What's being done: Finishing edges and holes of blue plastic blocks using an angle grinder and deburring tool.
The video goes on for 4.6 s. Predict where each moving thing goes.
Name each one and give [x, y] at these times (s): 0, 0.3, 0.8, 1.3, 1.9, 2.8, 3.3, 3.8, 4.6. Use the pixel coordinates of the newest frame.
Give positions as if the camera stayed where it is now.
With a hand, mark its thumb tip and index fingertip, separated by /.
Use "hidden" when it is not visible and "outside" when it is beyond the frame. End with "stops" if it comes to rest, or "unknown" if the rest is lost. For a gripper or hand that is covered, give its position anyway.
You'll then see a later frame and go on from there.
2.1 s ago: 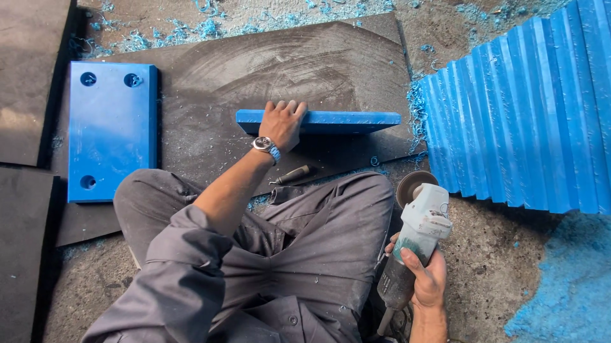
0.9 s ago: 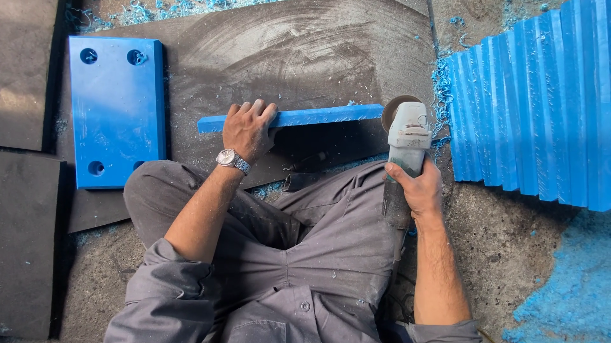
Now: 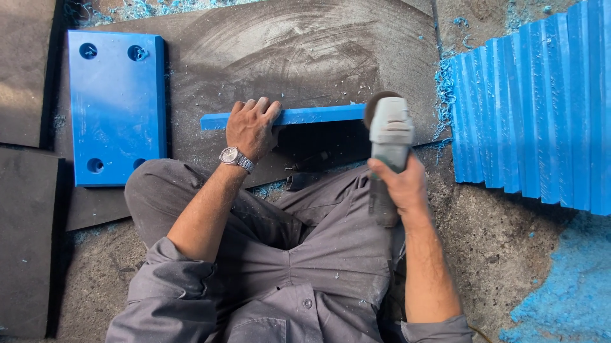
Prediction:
blue plastic block with four holes: [291, 116] [313, 121] [334, 118] [334, 120] [333, 121] [334, 122] [330, 121] [336, 122] [346, 122]
angle grinder: [389, 157] [437, 168] [409, 166] [350, 169] [388, 163] [299, 177] [352, 174] [292, 191] [481, 220]
left hand: [272, 122]/[274, 108] [289, 130]/[295, 117] [271, 137]/[258, 121] [262, 141]/[263, 126] [267, 140]/[265, 128] [261, 144]/[262, 126] [259, 146]/[265, 127] [265, 147]/[265, 128] [284, 136]/[276, 119]
right hand: [370, 162]/[383, 150] [423, 171]/[435, 156] [394, 168]/[401, 157] [334, 179]/[350, 162] [371, 163]/[382, 151] [282, 191]/[299, 164] [336, 180]/[347, 164] [282, 199]/[289, 184] [479, 220]/[476, 197]

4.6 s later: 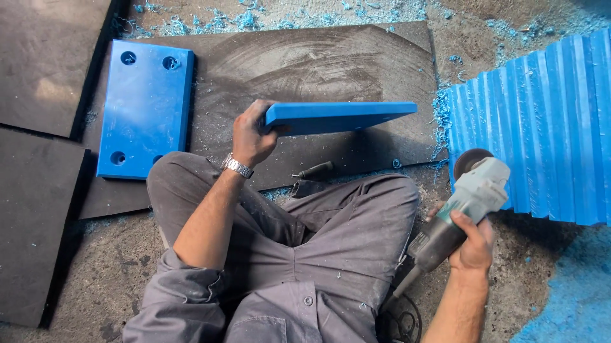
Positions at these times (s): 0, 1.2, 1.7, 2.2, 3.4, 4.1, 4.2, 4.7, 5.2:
blue plastic block with four holes: [341, 116] [319, 134] [317, 129] [310, 130] [318, 143] stops
angle grinder: [458, 214] [403, 202] [325, 199] [415, 197] [432, 239] [327, 245] [328, 244] [419, 240] [372, 247]
left hand: [284, 124]/[278, 107] [278, 148]/[280, 129] [279, 155]/[281, 133] [278, 150]/[276, 126] [299, 170]/[286, 141] [289, 191]/[296, 147] stops
right hand: [456, 213]/[455, 195] [388, 207]/[391, 190] [307, 220]/[327, 182] [403, 196]/[407, 184] [429, 237]/[419, 225] [319, 258]/[323, 237] [322, 255]/[324, 237] [415, 230]/[409, 227] [365, 255]/[362, 241]

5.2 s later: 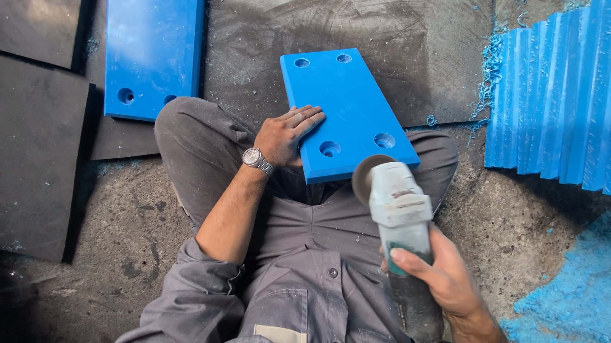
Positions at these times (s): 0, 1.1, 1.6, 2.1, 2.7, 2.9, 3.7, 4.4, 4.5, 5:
blue plastic block with four holes: [346, 112] [354, 114] [355, 119] [344, 118] [323, 117] [308, 80] [336, 73] [314, 68] stops
angle grinder: [405, 243] [515, 249] [452, 246] [456, 241] [463, 240] stops
small deburring tool: hidden hidden hidden hidden hidden [353, 143] [330, 126] [293, 95] [290, 96] [297, 107]
left hand: [309, 161]/[323, 112] [312, 144]/[314, 105] [233, 137]/[271, 113] [245, 138]/[255, 121] [261, 161]/[259, 151] [241, 128]/[243, 131] [286, 47]/[273, 48] [305, 124]/[268, 85] stops
right hand: [397, 252]/[392, 230] [515, 268]/[508, 233] [427, 253]/[469, 249] [427, 248]/[462, 243] [411, 191]/[418, 184] [352, 152]/[360, 134] [333, 139]/[330, 121] [307, 103]/[306, 97] [305, 102]/[303, 97] [308, 113]/[318, 114]

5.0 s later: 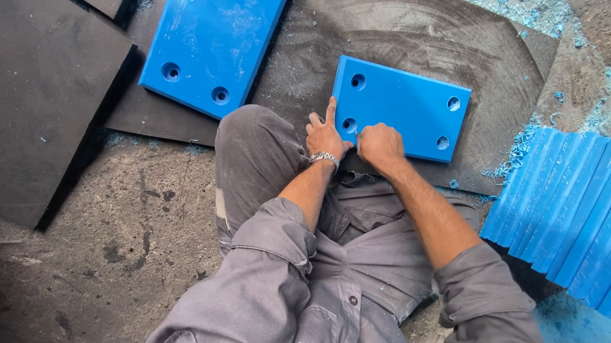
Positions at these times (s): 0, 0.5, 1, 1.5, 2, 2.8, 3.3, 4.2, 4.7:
small deburring tool: [361, 136] [359, 119] [374, 86] [374, 88] [360, 75] [435, 157] [440, 110] [437, 107] [435, 154]
left hand: [350, 148]/[333, 96] [353, 150]/[335, 98] [356, 152]/[340, 93] [354, 151]/[342, 91] [355, 151]/[340, 91] [362, 153]/[357, 129] [367, 159]/[384, 130] [369, 163]/[385, 130] [365, 157]/[385, 129]
right hand: [360, 140]/[368, 144] [361, 121]/[369, 119] [371, 94]/[374, 84] [371, 92]/[379, 93] [362, 72]/[373, 71] [439, 157]/[442, 163] [440, 113]/[448, 108] [436, 107]/[453, 106] [431, 155]/[439, 154]

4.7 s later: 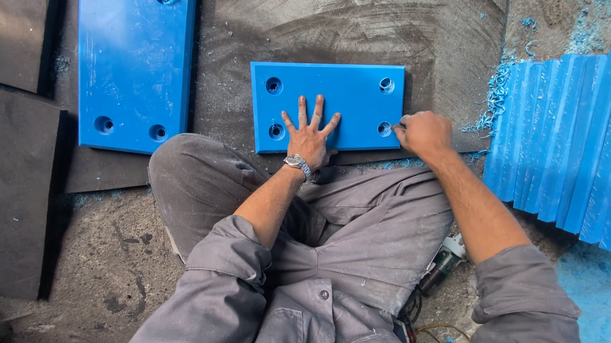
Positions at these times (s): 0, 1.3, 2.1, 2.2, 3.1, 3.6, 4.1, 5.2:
blue plastic block with four holes: [327, 107] [327, 107] [340, 121] [343, 124] [83, 58] [117, 51] [130, 42] [130, 42]
small deburring tool: [400, 126] [407, 122] [433, 130] [432, 132] [283, 119] [297, 143] [318, 149] hidden
left hand: [330, 149]/[340, 116] [333, 149]/[337, 110] [279, 91]/[245, 96] [291, 97]/[249, 96] [96, 124]/[94, 115] [128, 127]/[128, 133] [251, 123]/[238, 120] [458, 205]/[457, 186]
right hand: [395, 129]/[404, 124] [406, 122]/[421, 130] [411, 139]/[439, 141] [411, 141]/[437, 141] [275, 123]/[283, 130] [292, 146]/[297, 151] [323, 158]/[323, 146] outside

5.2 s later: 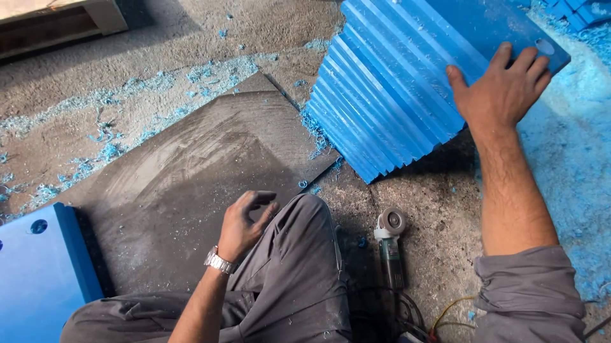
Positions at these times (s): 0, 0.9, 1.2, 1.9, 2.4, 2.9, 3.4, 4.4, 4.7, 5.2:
angle grinder: [390, 248] [390, 248] [390, 248] [390, 248] [390, 248] [390, 248] [391, 253] [344, 196] [299, 201] [305, 176]
blue plastic block with four holes: [492, 33] hidden hidden [306, 85] [207, 198] [210, 189] [202, 181] [214, 183] stops
left hand: [276, 206]/[272, 196] [201, 245]/[200, 240] [218, 220]/[218, 213] [166, 174]/[190, 150] [145, 242]/[141, 232] [170, 224]/[140, 214] [160, 210]/[138, 200] [162, 218]/[151, 206] [161, 219]/[150, 207] [169, 221]/[154, 210]

